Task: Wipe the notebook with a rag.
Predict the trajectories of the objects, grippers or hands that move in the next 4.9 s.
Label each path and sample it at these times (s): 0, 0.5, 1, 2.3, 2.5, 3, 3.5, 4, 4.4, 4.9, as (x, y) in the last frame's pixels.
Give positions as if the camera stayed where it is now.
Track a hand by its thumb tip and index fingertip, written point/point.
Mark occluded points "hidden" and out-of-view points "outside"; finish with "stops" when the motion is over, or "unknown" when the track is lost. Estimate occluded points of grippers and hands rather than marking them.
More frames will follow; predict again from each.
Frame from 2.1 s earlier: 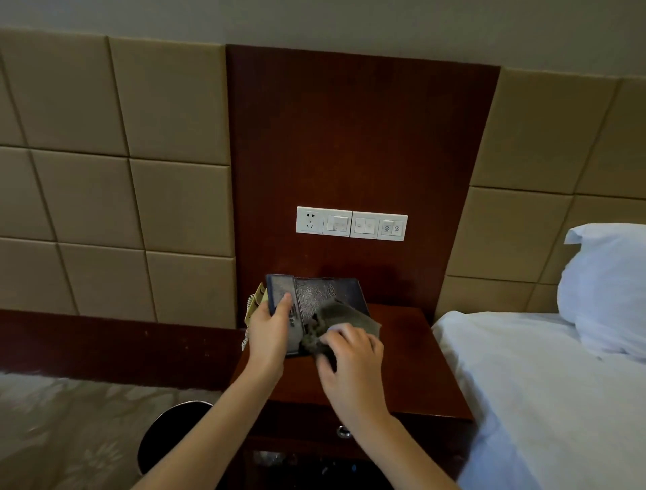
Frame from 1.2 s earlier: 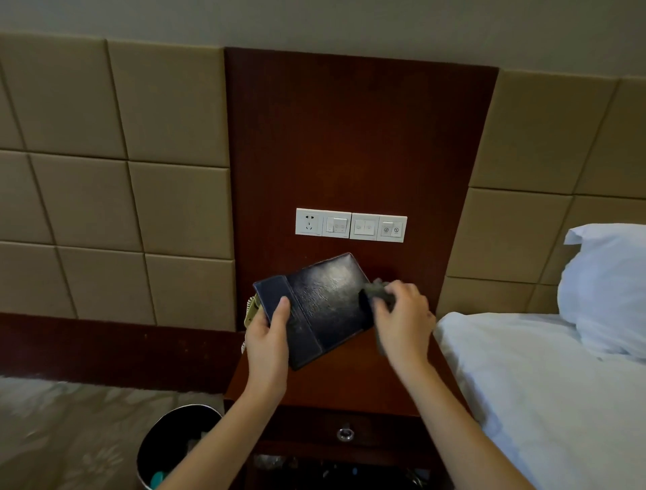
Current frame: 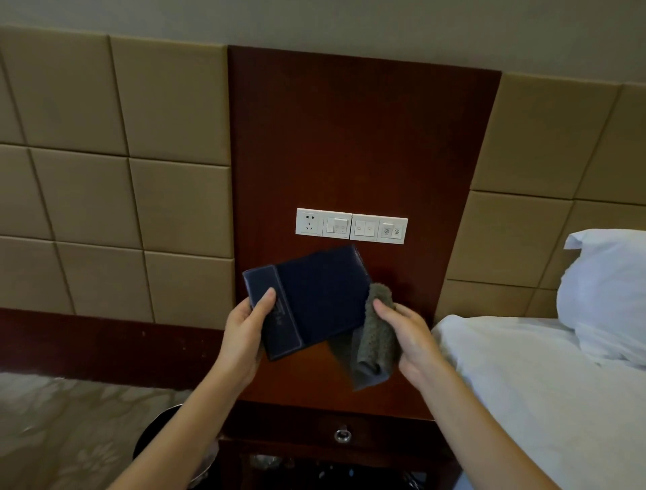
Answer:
dark blue leather notebook: (311, 301) (348, 365) (343, 379) (341, 353) (351, 365) (355, 343) (361, 362) (387, 335) (389, 324) (392, 312)
gray-green rag: (369, 341) (399, 311) (325, 308) (283, 297) (301, 317) (296, 289) (306, 306) (286, 296) (357, 326) (362, 313)
left hand: (274, 289)/(283, 285) (313, 325)/(320, 327) (326, 320)/(332, 313) (296, 311)/(299, 310) (314, 334)/(317, 324) (308, 290)/(315, 291) (326, 316)/(324, 310) (296, 300)/(301, 290) (343, 350)/(348, 307) (340, 336)/(350, 297)
right hand: (369, 303)/(363, 305) (378, 280)/(377, 290) (315, 306)/(317, 301) (357, 301)/(355, 309) (354, 295)/(355, 304) (370, 279)/(368, 289) (371, 292)/(368, 300) (408, 283)/(406, 293) (414, 277)/(411, 285) (433, 274)/(427, 280)

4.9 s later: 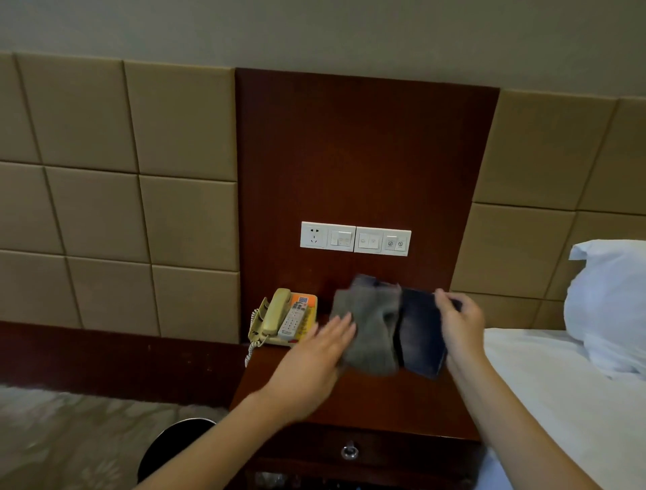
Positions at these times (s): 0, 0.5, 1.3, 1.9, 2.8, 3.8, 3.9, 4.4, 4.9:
dark blue leather notebook: (398, 325) (381, 336) (379, 327) (370, 323) (363, 324) (340, 327) (341, 316) (346, 324) (345, 337)
gray-green rag: (367, 327) (300, 312) (318, 337) (309, 323) (301, 311) (307, 287) (339, 310) (332, 318) (304, 331)
left hand: (346, 351)/(355, 311) (306, 307)/(304, 304) (333, 331)/(330, 321) (319, 322)/(319, 309) (306, 302)/(311, 300) (323, 303)/(324, 284) (357, 338)/(361, 309) (348, 336)/(355, 317) (309, 344)/(315, 323)
right hand: (437, 288)/(431, 293) (420, 296)/(415, 302) (420, 283)/(412, 293) (422, 287)/(411, 291) (416, 300)/(408, 310) (367, 312)/(360, 336) (372, 304)/(358, 320) (376, 303)/(360, 318) (379, 318)/(363, 318)

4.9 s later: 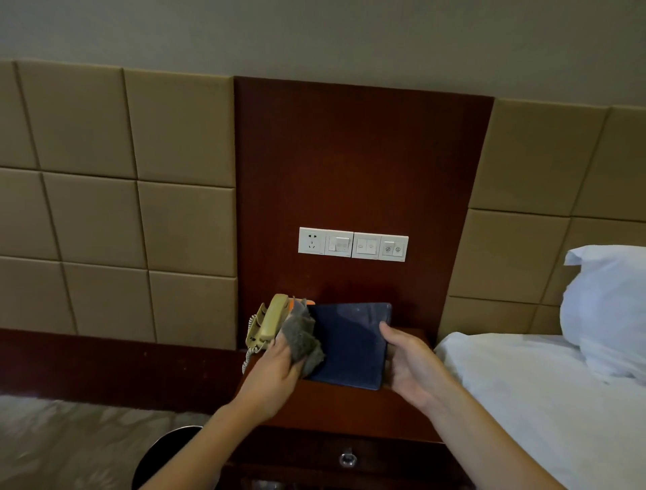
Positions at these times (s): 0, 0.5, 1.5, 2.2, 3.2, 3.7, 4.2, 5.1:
dark blue leather notebook: (343, 343) (330, 364) (355, 351) (334, 345) (345, 354) (338, 341) (330, 341) (331, 312)
gray-green rag: (302, 337) (322, 327) (316, 334) (345, 360) (285, 332) (275, 324) (277, 294) (282, 284)
left hand: (307, 350)/(313, 329) (322, 340)/(329, 321) (317, 347)/(321, 323) (324, 403)/(343, 362) (283, 345)/(285, 325) (290, 298)/(293, 308) (289, 279)/(294, 291) (292, 267)/(292, 264)
right hand: (377, 324)/(361, 324) (362, 344)/(346, 345) (390, 339)/(380, 333) (378, 338)/(363, 335) (386, 348)/(375, 343) (385, 337)/(372, 327) (385, 329)/(369, 323) (390, 322)/(380, 316)

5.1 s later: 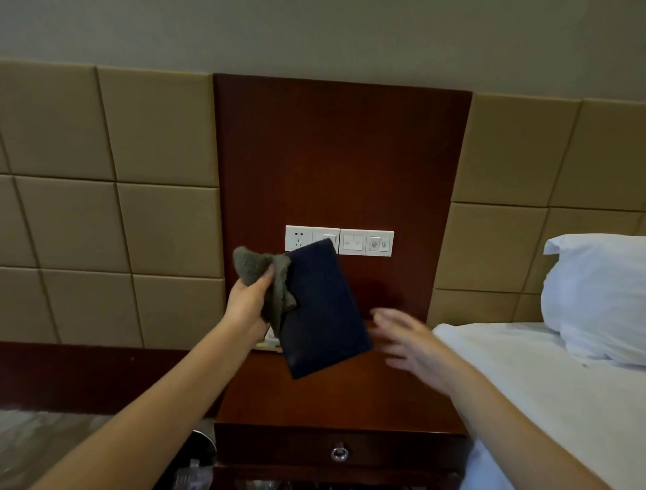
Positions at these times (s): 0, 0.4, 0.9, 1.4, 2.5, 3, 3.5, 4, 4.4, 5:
dark blue leather notebook: (317, 308) (326, 317) (319, 349) (337, 336) (353, 317) (337, 338) (332, 324) (316, 359) (327, 360) (316, 368)
gray-green rag: (266, 283) (259, 305) (285, 283) (282, 295) (304, 345) (299, 333) (325, 363) (335, 363) (316, 296) (343, 313)
left hand: (276, 265)/(276, 263) (273, 293)/(278, 289) (305, 279)/(303, 276) (295, 289)/(299, 291) (294, 359)/(319, 330) (313, 316)/(310, 313) (339, 390)/(344, 332) (350, 366)/(335, 313) (315, 285)/(303, 251) (339, 304)/(343, 265)
right hand: (374, 316)/(365, 311) (360, 330)/(352, 308) (358, 339)/(344, 321) (382, 298)/(371, 293) (386, 319)/(377, 303) (365, 320)/(360, 304) (360, 328)/(349, 310) (345, 343)/(341, 326) (354, 339)/(340, 316) (345, 338)/(333, 320)

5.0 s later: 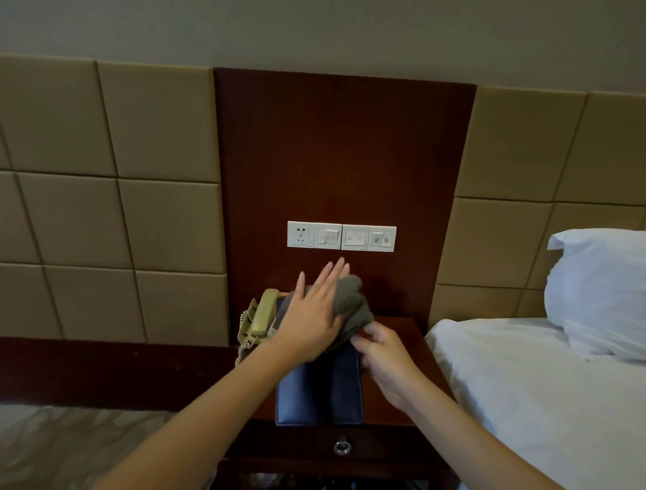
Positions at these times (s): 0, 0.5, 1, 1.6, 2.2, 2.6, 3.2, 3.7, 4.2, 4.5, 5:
dark blue leather notebook: (319, 364) (347, 339) (349, 340) (351, 329) (335, 330) (334, 301) (338, 306) (327, 328) (367, 333) (348, 304) (332, 298)
gray-green rag: (346, 308) (313, 341) (313, 327) (311, 333) (307, 321) (308, 313) (323, 336) (382, 303) (384, 277) (386, 293) (401, 302)
left hand: (342, 300)/(345, 260) (322, 329)/(326, 328) (324, 310)/(329, 310) (326, 318)/(325, 314) (320, 304)/(319, 306) (314, 295)/(305, 288) (292, 290)/(304, 299) (291, 310)/(294, 307) (324, 309)/(329, 306) (302, 296)/(308, 293) (281, 291)/(287, 289)
right hand: (348, 333)/(336, 315) (384, 318)/(373, 301) (383, 319)/(374, 299) (387, 315)/(383, 297) (369, 306)/(361, 290) (330, 325)/(345, 317) (340, 343)/(360, 308) (381, 298)/(379, 292) (364, 298)/(359, 289) (366, 317)/(361, 306) (402, 292)/(400, 284)

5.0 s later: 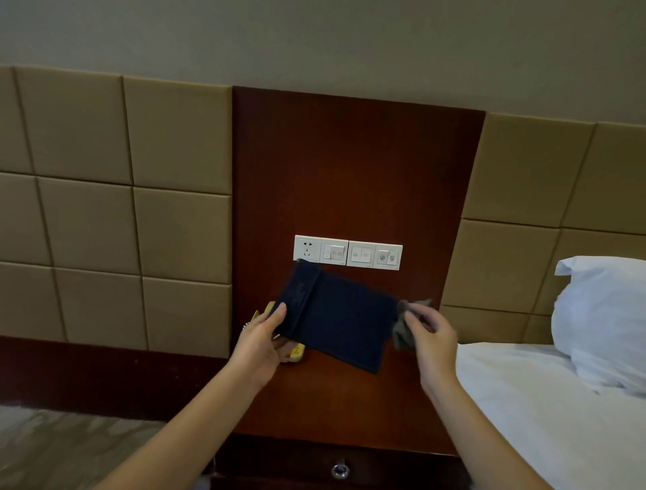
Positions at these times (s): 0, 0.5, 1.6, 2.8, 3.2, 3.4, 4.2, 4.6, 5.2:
dark blue leather notebook: (337, 315) (315, 337) (351, 383) (317, 348) (307, 335) (330, 349) (297, 314) (305, 332) (330, 350)
gray-green rag: (407, 323) (341, 319) (350, 292) (338, 285) (340, 334) (352, 289) (308, 345) (358, 328) (380, 420)
left hand: (287, 306)/(293, 304) (258, 284)/(290, 317) (319, 319)/(334, 312) (282, 295)/(298, 289) (267, 294)/(280, 286) (299, 297)/(314, 290) (250, 289)/(253, 281) (262, 310)/(265, 303) (302, 319)/(300, 324)
right hand: (407, 313)/(406, 305) (334, 358)/(323, 335) (341, 300)/(343, 284) (334, 314)/(323, 287) (335, 366)/(329, 333) (337, 300)/(336, 272) (295, 385)/(273, 365) (360, 348)/(349, 319) (370, 382)/(376, 343)

